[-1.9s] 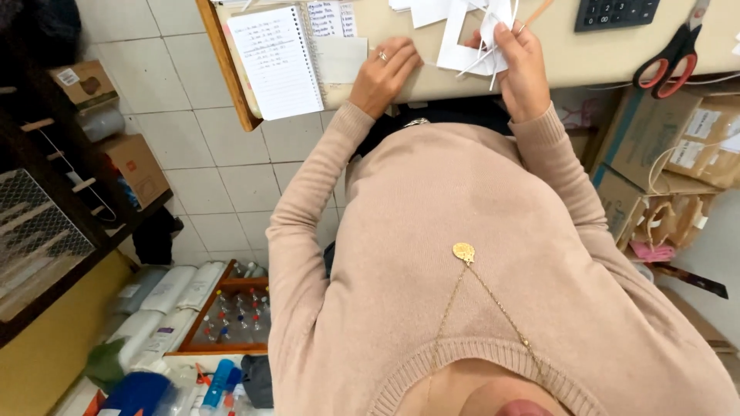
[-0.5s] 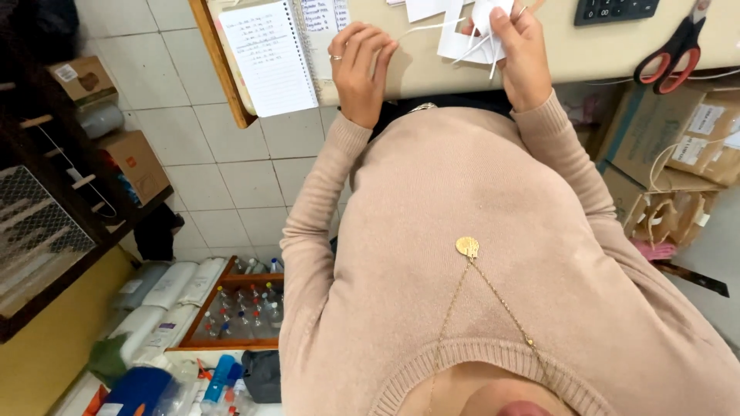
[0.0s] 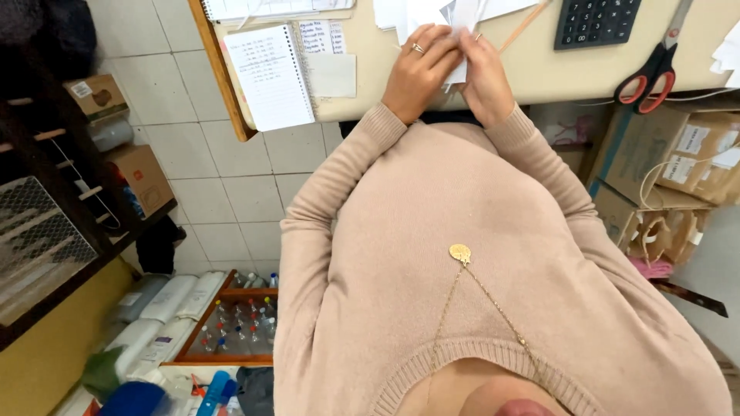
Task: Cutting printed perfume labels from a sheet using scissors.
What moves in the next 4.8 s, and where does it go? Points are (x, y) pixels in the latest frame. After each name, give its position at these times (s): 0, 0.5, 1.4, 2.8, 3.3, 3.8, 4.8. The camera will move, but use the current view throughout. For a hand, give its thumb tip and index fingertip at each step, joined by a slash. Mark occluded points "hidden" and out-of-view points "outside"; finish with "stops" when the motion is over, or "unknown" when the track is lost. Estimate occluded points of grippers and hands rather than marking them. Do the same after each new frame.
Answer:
bunch of white paper scraps: (458, 29) (456, 20) (512, 35) (376, 93) (520, 89) (461, 189) (445, 77)
left hand: (453, 59)/(458, 48) (459, 80)/(460, 58) (346, 11)/outside (402, 85)/(413, 62) outside unknown
right hand: (469, 29)/(452, 31) (488, 8)/(458, 6) (505, 26)/(494, 20) (404, 27)/(380, 37) (537, 58)/(532, 77) (475, 144)/(460, 165) (475, 54)/(457, 72)

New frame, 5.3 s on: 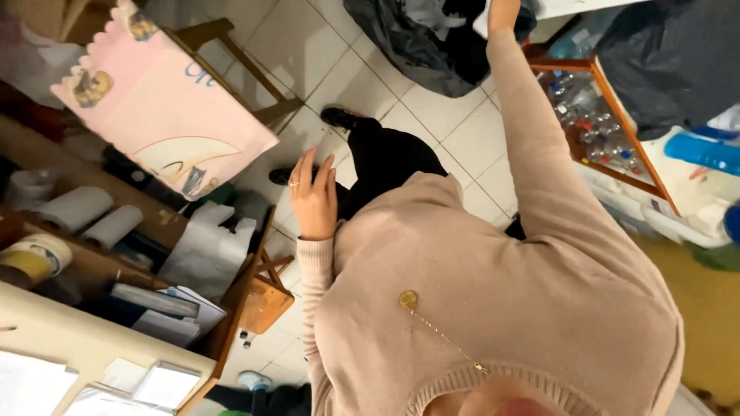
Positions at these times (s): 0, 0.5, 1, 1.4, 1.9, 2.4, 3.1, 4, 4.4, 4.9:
sheet of printed perfume labels: (28, 387) (28, 387) (28, 387) (28, 387) (28, 387) outside outside (240, 36) (237, 64) (244, 125)
left hand: (330, 168)/(327, 153) (308, 149)/(304, 134) (315, 136)/(311, 121) (334, 80)/(327, 60) outside outside outside (310, 151)/(255, 109) (298, 65)/(294, 62) (276, 91)/(274, 79)

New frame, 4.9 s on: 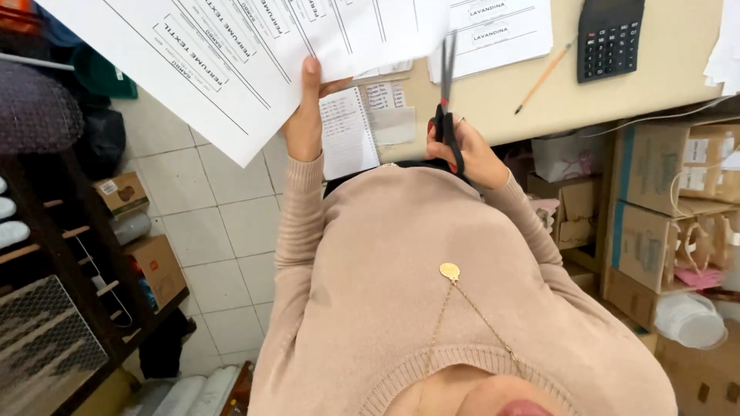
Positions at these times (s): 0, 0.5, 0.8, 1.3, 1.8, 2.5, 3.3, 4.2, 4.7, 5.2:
black and red scissors: (445, 110) (439, 104) (437, 105) (438, 109) (441, 108) (448, 115) (456, 137) (478, 113) (473, 83) (413, 132)
sheet of printed perfume labels: (260, 40) (270, 58) (264, 64) (264, 72) (267, 69) (303, 70) (327, 73) (349, 78) (335, 58) (321, 40)
left hand: (312, 62)/(315, 49) (321, 76)/(296, 53) (317, 79)/(302, 58) (317, 84)/(325, 68) (318, 86)/(332, 73) (337, 94)/(333, 75) (351, 105)/(354, 91) (363, 117)/(365, 108) (328, 99)/(328, 96) (202, 24)/(215, 44)
right hand: (428, 144)/(432, 135) (425, 144)/(426, 127) (426, 144)/(431, 128) (424, 145)/(432, 135) (423, 145)/(431, 135) (425, 137)/(433, 129) (432, 126)/(437, 119) (451, 103)/(453, 80) (443, 107)/(445, 108) (409, 163)/(415, 153)

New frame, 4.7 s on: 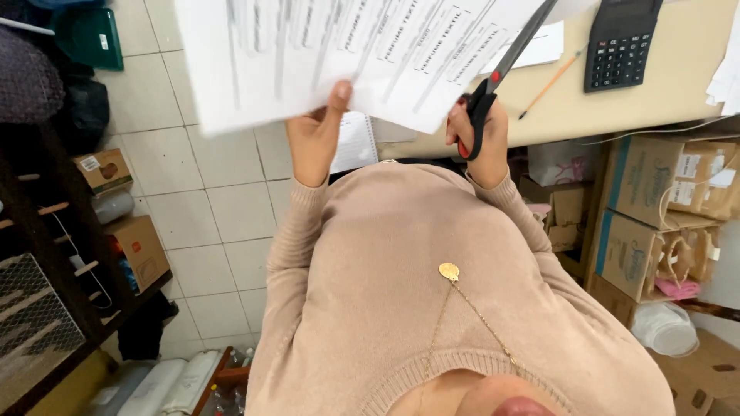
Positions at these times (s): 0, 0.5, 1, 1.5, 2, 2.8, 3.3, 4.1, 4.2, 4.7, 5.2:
black and red scissors: (490, 86) (422, 129) (439, 102) (445, 102) (453, 101) (464, 99) (472, 95) (485, 127) (486, 123) (493, 121) (580, 73)
sheet of printed perfume labels: (353, 44) (338, 23) (355, 32) (361, 35) (372, 43) (388, 54) (398, 57) (421, 72) (422, 73) (432, 79) (386, 62)
left hand: (342, 87)/(340, 84) outside/(224, 13) outside/(245, 12) outside/(250, 17) (271, 1)/(273, 28) (300, 8)/(298, 21) (319, 17)/(317, 12) (351, 35)/(348, 34) (355, 37)/(351, 37) (368, 51)/(365, 51) (319, 21)/(315, 17)
right hand: (457, 107)/(458, 108) (416, 161)/(421, 151) (427, 142)/(427, 127) (425, 138)/(435, 131) (428, 126)/(439, 120) (436, 117)/(440, 104) (446, 111)/(450, 99) (462, 96)/(464, 76) (463, 96)/(466, 73) (473, 88)/(475, 69) (536, 112)/(539, 90)

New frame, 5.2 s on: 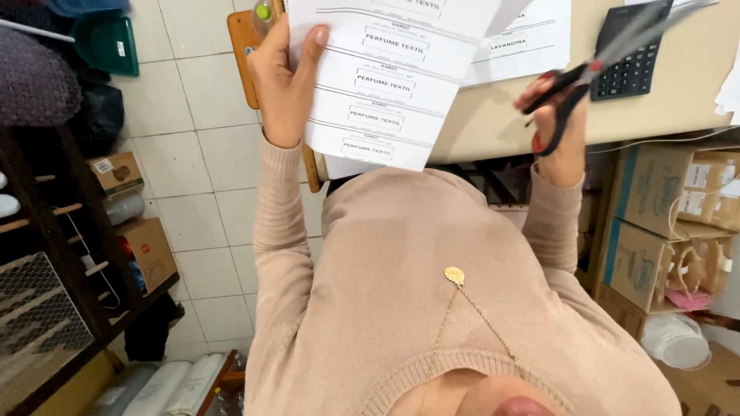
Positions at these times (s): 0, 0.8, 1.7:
black and red scissors: (584, 74) (598, 24) (433, 126)
sheet of printed perfume labels: (391, 67) (405, 44) (287, 73)
left hand: (325, 30)/(322, 26) (368, 119)/(347, 62) (360, 64)/(376, 54)
right hand: (540, 113)/(543, 92) (520, 41)/(552, 7) (427, 161)/(425, 151)

